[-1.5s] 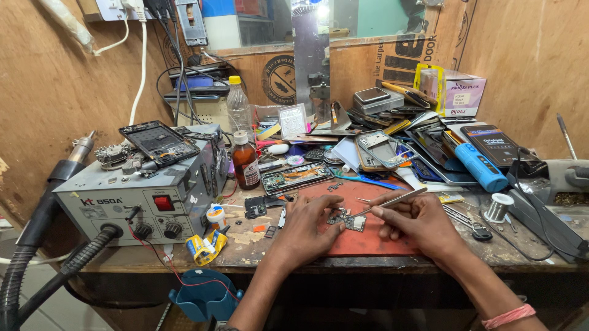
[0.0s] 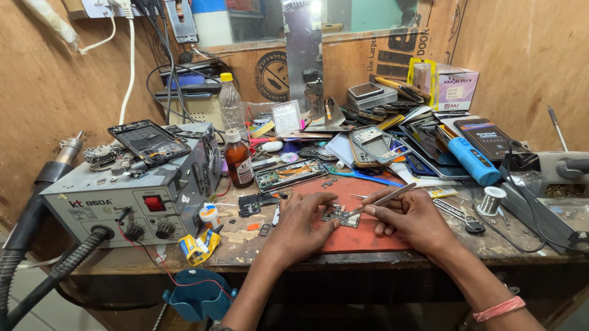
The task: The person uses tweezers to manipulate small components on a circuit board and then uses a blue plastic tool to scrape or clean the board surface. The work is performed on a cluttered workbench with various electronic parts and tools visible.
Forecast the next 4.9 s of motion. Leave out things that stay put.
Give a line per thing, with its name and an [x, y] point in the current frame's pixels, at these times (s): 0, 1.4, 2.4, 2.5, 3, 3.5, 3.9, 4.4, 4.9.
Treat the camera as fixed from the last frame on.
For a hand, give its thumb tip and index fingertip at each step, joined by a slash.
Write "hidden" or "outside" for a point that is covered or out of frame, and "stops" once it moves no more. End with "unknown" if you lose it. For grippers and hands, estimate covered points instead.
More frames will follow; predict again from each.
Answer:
left hand: [336, 225]/[333, 198] [322, 209]/[330, 192] [338, 222]/[334, 194] stops
right hand: [370, 210]/[364, 206] [380, 194]/[370, 201] [380, 197]/[372, 196] [379, 199]/[372, 197] [372, 207]/[367, 203] [371, 207]/[367, 206] [372, 205]/[368, 204] [371, 209]/[366, 206] [375, 206]/[370, 204]

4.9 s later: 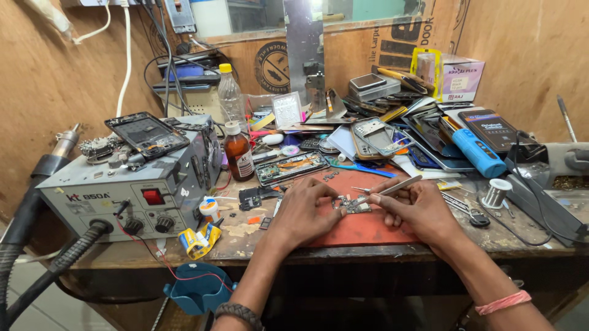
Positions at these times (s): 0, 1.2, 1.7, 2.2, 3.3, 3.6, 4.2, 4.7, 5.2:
metal tweezers: [388, 190] [393, 183] [379, 178] [361, 172] stops
small phone circuit board: [353, 205] [352, 205] [340, 202] [338, 200] [337, 201] [338, 200] [337, 201] [337, 201] [338, 206]
small silver precision screwdriver: [369, 190] [369, 190] [369, 190] [377, 179] [377, 181] [383, 182] hidden hidden [389, 190]
blue toothbrush: [364, 168] [364, 168] [364, 168] [364, 168] [364, 168] [364, 168] [364, 168] [355, 158] [375, 189]
left hand: [342, 212]/[333, 198] [342, 211]/[332, 197] [333, 208]/[323, 188] [331, 207]/[321, 192] [330, 206]/[323, 192] [329, 206]/[323, 193] [330, 207]/[323, 194] [329, 208]/[322, 193] [330, 213]/[323, 198]
right hand: [377, 198]/[372, 196] [375, 201]/[371, 202] [406, 181]/[398, 171] [382, 188]/[385, 179] [380, 173]/[381, 175] [386, 179]/[394, 179] [364, 171]/[370, 171] [371, 167]/[366, 159] [386, 198]/[387, 193]

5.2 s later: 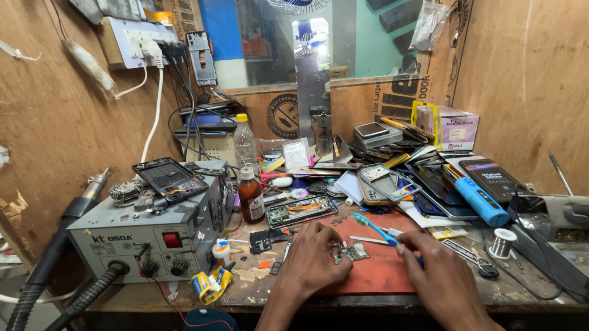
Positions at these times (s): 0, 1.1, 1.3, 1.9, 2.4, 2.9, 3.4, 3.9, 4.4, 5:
blue toothbrush: [387, 238] [382, 261] [377, 264] [363, 264] [362, 259] [362, 261] stops
right hand: [398, 246]/[399, 240] [387, 270]/[383, 253] [385, 275]/[377, 257] [373, 280]/[368, 266] [369, 273]/[372, 268] [367, 275]/[371, 274] [367, 275]/[374, 274] [372, 274]/[379, 276] [370, 274]/[379, 280] [370, 273]/[380, 282]

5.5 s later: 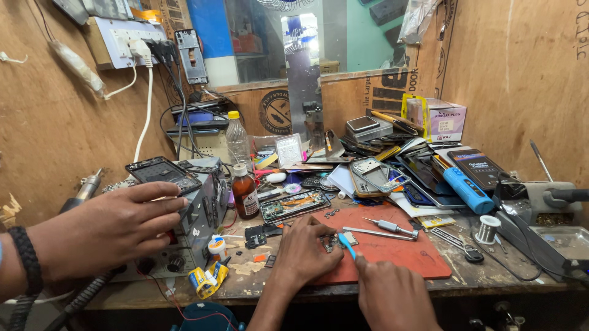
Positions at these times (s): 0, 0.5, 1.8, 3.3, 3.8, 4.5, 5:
blue toothbrush: [353, 253] [353, 248] [368, 249] [364, 254] [360, 253] [383, 234] [377, 239]
left hand: [338, 250]/[332, 232] [337, 249]/[330, 232] [337, 251]/[327, 217] [331, 242]/[321, 213] [333, 246]/[324, 210] [340, 235]/[329, 221] [322, 233]/[328, 229]
right hand: [362, 269]/[366, 267] [359, 263]/[362, 261] [376, 259]/[380, 261] [370, 266]/[365, 248] [368, 265]/[362, 249] [394, 245]/[392, 231] [384, 246]/[383, 239]

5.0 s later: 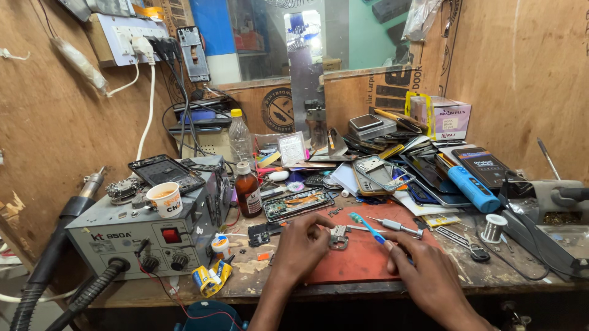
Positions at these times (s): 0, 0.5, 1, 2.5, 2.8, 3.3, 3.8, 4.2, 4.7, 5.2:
blue toothbrush: [379, 238] [379, 238] [378, 238] [362, 265] [368, 261] [373, 257] [362, 259] [362, 259] [369, 259] [354, 256]
left hand: [323, 233]/[329, 228] [341, 251]/[328, 212] [348, 255]/[327, 216] [340, 256]/[332, 216] [340, 257]/[333, 217] [337, 255]/[332, 218] [342, 256]/[335, 220] [340, 257]/[335, 219] [338, 254]/[332, 214] [342, 255]/[330, 211]
right hand: [387, 245]/[385, 238] [390, 243]/[385, 236] [389, 243]/[383, 238] [370, 277]/[365, 258] [379, 273]/[374, 258] [382, 270]/[378, 253] [368, 270]/[366, 257] [373, 269]/[370, 259] [377, 270]/[372, 256] [363, 268]/[356, 251]

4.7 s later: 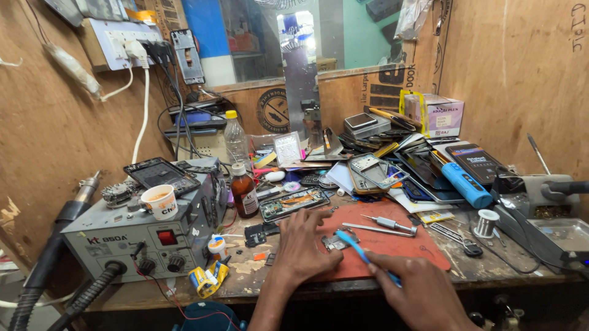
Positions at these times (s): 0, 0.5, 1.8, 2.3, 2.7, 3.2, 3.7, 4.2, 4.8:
blue toothbrush: [364, 257] [349, 254] [354, 246] [354, 249] [366, 249] [354, 259] [346, 260] [348, 256] [340, 258]
left hand: [334, 252]/[327, 213] [338, 253]/[325, 210] [338, 255]/[330, 210] [337, 255]/[326, 211] [336, 255]/[326, 212] [337, 256]/[327, 212] [337, 257]/[327, 211] [336, 254]/[327, 212] [325, 241]/[328, 210]
right hand: [373, 267]/[368, 253] [359, 265]/[351, 248] [359, 259]/[359, 248] [360, 264]/[367, 263] [371, 263]/[380, 271] [365, 293]/[362, 264] [357, 297]/[353, 260] [360, 270]/[349, 255] [355, 275]/[342, 257]

